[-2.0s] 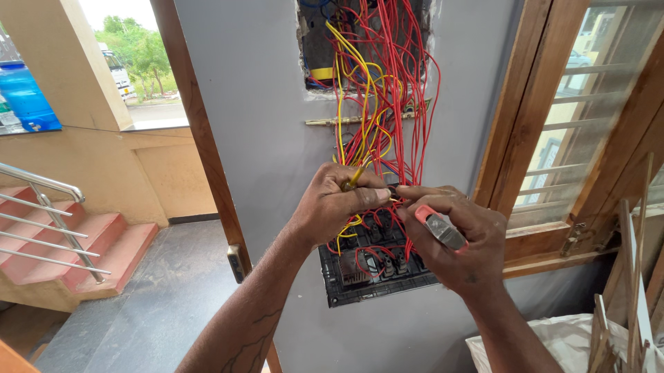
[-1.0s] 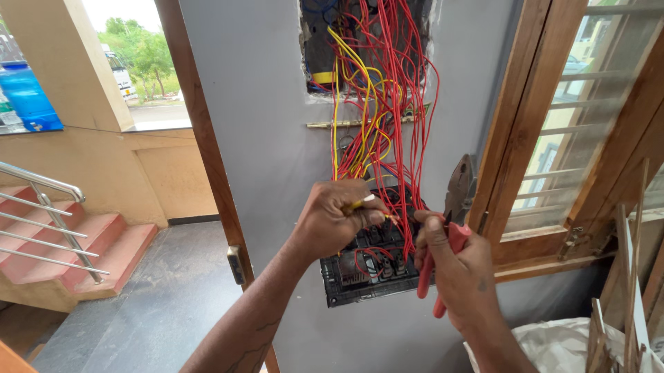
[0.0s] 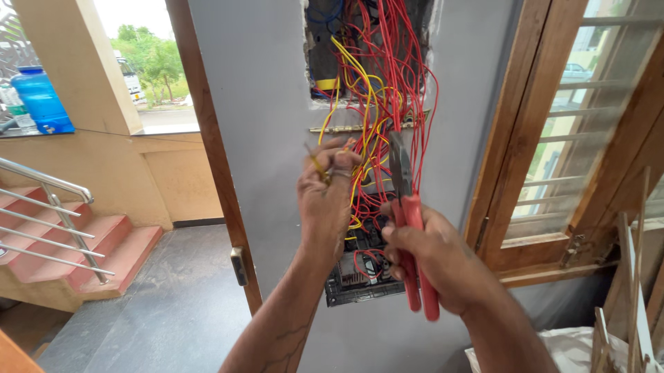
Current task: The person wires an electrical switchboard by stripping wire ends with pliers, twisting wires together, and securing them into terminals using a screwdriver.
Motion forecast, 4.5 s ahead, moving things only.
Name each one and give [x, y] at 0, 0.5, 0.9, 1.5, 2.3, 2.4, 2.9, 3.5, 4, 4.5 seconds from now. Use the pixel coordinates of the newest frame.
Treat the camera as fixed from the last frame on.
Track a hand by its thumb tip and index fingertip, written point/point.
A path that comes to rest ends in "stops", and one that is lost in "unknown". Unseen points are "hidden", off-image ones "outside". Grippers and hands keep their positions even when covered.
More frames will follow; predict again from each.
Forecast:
red-handled pliers: [408, 212] [363, 238] [346, 242] [329, 248] [328, 257] [326, 263] [310, 274] [335, 190] [334, 190] [341, 188]
yellow tester screwdriver: [322, 173] [336, 194] [326, 181] [324, 202] [336, 208] [346, 205] [338, 216] [329, 220] [325, 219] [335, 220]
yellow wires with joined ends: [326, 124] [334, 143] [323, 139] [320, 146] [330, 147] [326, 143] [321, 149] [318, 151] [311, 148] [320, 142]
left hand: [343, 151]/[358, 165] [363, 181]/[372, 199] [355, 171]/[364, 184] [359, 196]/[363, 199] [364, 206]/[366, 206] [360, 206]/[366, 198] [349, 217]/[356, 209] [327, 222]/[345, 210] [342, 219]/[347, 212] [336, 220]/[354, 210]
right hand: [389, 229]/[382, 214] [347, 260]/[369, 221] [310, 280]/[370, 201] [376, 207]/[368, 185] [378, 206]/[384, 204] [382, 207]/[386, 209] [371, 234]/[376, 207] [368, 227]/[364, 228] [361, 232]/[357, 208] [369, 231]/[371, 235]

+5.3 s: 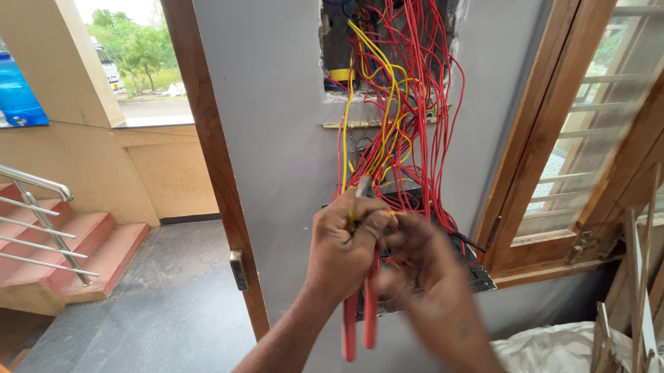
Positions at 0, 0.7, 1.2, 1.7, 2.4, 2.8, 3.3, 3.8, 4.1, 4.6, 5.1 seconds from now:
red-handled pliers: [365, 269] [454, 262] [476, 244] [472, 246] [457, 296] [469, 261] [464, 262] [444, 323] [460, 304] [454, 286] [446, 297]
yellow tester screwdriver: [352, 219] [349, 206] [367, 216] [379, 221] [378, 235] [374, 235] [373, 234] [371, 253] [370, 245] [369, 241] [369, 233]
yellow wires with joined ends: [345, 145] [321, 143] [336, 155] [349, 153] [356, 151] [346, 147] [346, 148] [356, 155] [351, 152] [346, 151] [340, 146]
left hand: [383, 212]/[389, 217] [376, 201]/[376, 194] [388, 216]/[391, 215] [397, 222]/[395, 222] [374, 234]/[396, 225] [372, 230]/[390, 220] [372, 229]/[391, 220] [370, 243]/[393, 237] [364, 239]/[389, 232] [365, 236]/[387, 229] [393, 228]/[398, 211]
right hand: [380, 280]/[400, 227] [455, 284]/[447, 281] [503, 283]/[507, 213] [497, 275]/[508, 220] [464, 325]/[454, 341] [483, 294]/[499, 237] [473, 286]/[486, 251] [457, 341]/[446, 351] [465, 331]/[466, 319] [460, 308]/[471, 298] [463, 306]/[434, 315]

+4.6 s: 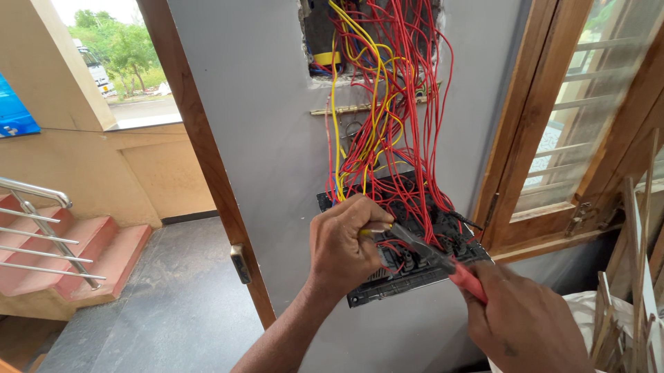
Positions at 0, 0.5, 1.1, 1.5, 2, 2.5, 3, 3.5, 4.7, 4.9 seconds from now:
red-handled pliers: [456, 271] [448, 283] [439, 265] [361, 286] [389, 291] [369, 281] [348, 272] [338, 257] [342, 280] [342, 281]
yellow tester screwdriver: [365, 232] [364, 224] [373, 250] [388, 281] [402, 258] [485, 185] [403, 187] [417, 204] [413, 192] [397, 197]
yellow wires with joined ends: [336, 140] [330, 134] [379, 131] [379, 131] [379, 131] [379, 131] [378, 128] [322, 140] [344, 149] [350, 146]
left hand: [361, 227]/[383, 219] [389, 217]/[393, 200] [402, 241]/[375, 213] [336, 245]/[343, 239] [379, 249]/[373, 230] [360, 223]/[349, 194] [376, 187]/[372, 200] [334, 166]/[334, 190] [373, 208]/[359, 227] [371, 213]/[357, 228]
right hand: [463, 294]/[474, 283] [466, 293]/[437, 303] [442, 290]/[431, 260] [412, 289]/[405, 260] [430, 258]/[419, 250] [472, 163]/[472, 156] [384, 196]/[397, 190] [388, 219]/[386, 207] [391, 214]/[406, 223] [387, 217]/[410, 218]

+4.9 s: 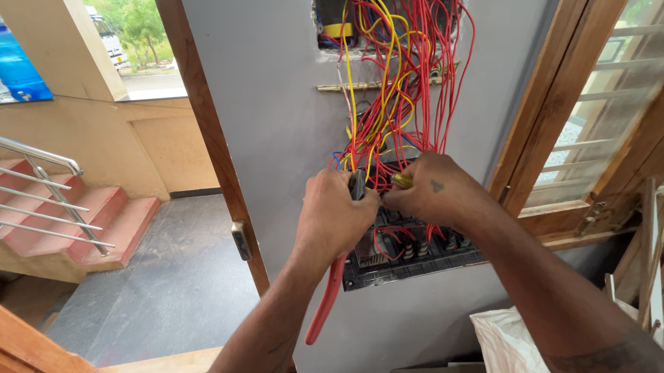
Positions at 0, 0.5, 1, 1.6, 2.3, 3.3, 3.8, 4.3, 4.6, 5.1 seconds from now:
red-handled pliers: [337, 264] [382, 185] [348, 261] stops
yellow tester screwdriver: [402, 181] [467, 168] [437, 173] [405, 166] [394, 166] [393, 167] [387, 167] [388, 166] [379, 173] [387, 163]
black switchboard panel: [403, 228] [409, 223] [416, 221] [405, 226] [395, 228] stops
yellow wires with joined ends: [354, 124] [373, 117] [365, 120] [362, 122] [359, 124] [361, 126] [358, 124] stops
left hand: [372, 196]/[357, 211] [384, 204]/[370, 196] [382, 200]/[374, 206] [383, 201]/[374, 204] [380, 205]/[375, 206] [383, 208]/[377, 210] [386, 206]/[377, 207] stops
right hand: [389, 202]/[413, 204] [425, 179]/[436, 182] [434, 189]/[423, 174] [390, 172]/[401, 139] [377, 179]/[385, 143] [378, 183]/[379, 140] [375, 180]/[371, 140] [379, 177]/[372, 134] [370, 183]/[365, 149] [373, 172]/[369, 144]

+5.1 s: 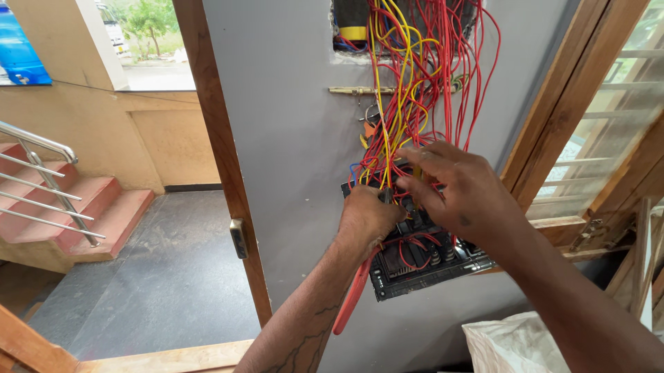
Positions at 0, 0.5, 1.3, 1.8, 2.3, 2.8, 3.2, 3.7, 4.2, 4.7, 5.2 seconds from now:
red-handled pliers: [362, 269] [366, 272] [365, 276] [362, 286] [389, 206] [336, 267] [335, 265] [337, 265] [334, 267] stops
black switchboard panel: [420, 236] [423, 238] [424, 237] [421, 230] [412, 232] [406, 232] [407, 235] [405, 234] [403, 230] [403, 233] [405, 236]
left hand: [406, 215]/[397, 212] [407, 216]/[395, 214] [404, 215]/[396, 213] [399, 213]/[392, 215] [395, 213]/[388, 216] [392, 214]/[388, 216] [393, 213]/[387, 217] [396, 213]/[389, 215] [394, 213]/[386, 216] [395, 219]/[387, 220] [397, 218]/[388, 219]
right hand: [402, 182]/[398, 153] [400, 193]/[404, 174] [422, 213]/[414, 202] [421, 210]/[414, 198] [417, 207]/[415, 199] [420, 209]/[420, 202] [414, 212]/[419, 203] [408, 218]/[421, 204] [411, 217]/[427, 205] [421, 215]/[424, 212] [400, 220]/[416, 204]

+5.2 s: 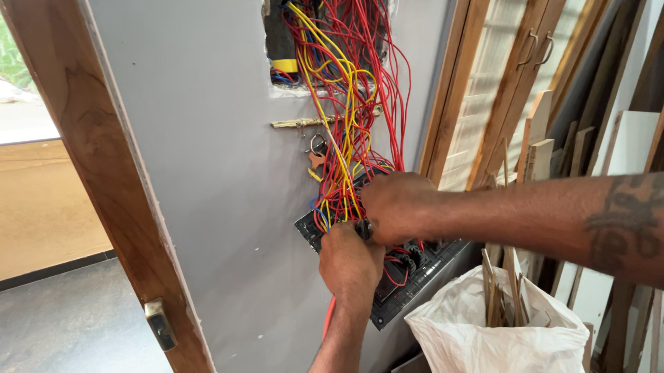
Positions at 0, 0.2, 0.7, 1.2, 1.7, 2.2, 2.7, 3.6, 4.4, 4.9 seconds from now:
red-handled pliers: [330, 311] [330, 316] [331, 310] [334, 350] [319, 299] [325, 306] [320, 303] [320, 305] [322, 279] [410, 287]
yellow tester screwdriver: hidden hidden hidden hidden hidden hidden hidden hidden [411, 176] [435, 184]
black switchboard panel: [389, 251] [389, 253] [389, 252] [381, 245] [375, 258] [375, 258] [372, 256] [376, 259] [391, 256] [391, 256]
left hand: [375, 236]/[364, 240] [371, 240]/[362, 241] [380, 235]/[368, 234] [318, 261]/[321, 272] [337, 283]/[348, 300] [335, 288]/[343, 305] [333, 287]/[343, 301] [331, 290]/[344, 300] [342, 257]/[331, 262] [395, 162]/[402, 181]
right hand: [383, 237]/[390, 218] [396, 232]/[394, 224] [389, 236]/[394, 220] [395, 224]/[394, 220] [395, 232]/[394, 217] [408, 219]/[408, 215] [386, 226]/[392, 208] [386, 223]/[396, 208] [393, 189]/[408, 185] [420, 198]/[401, 189]

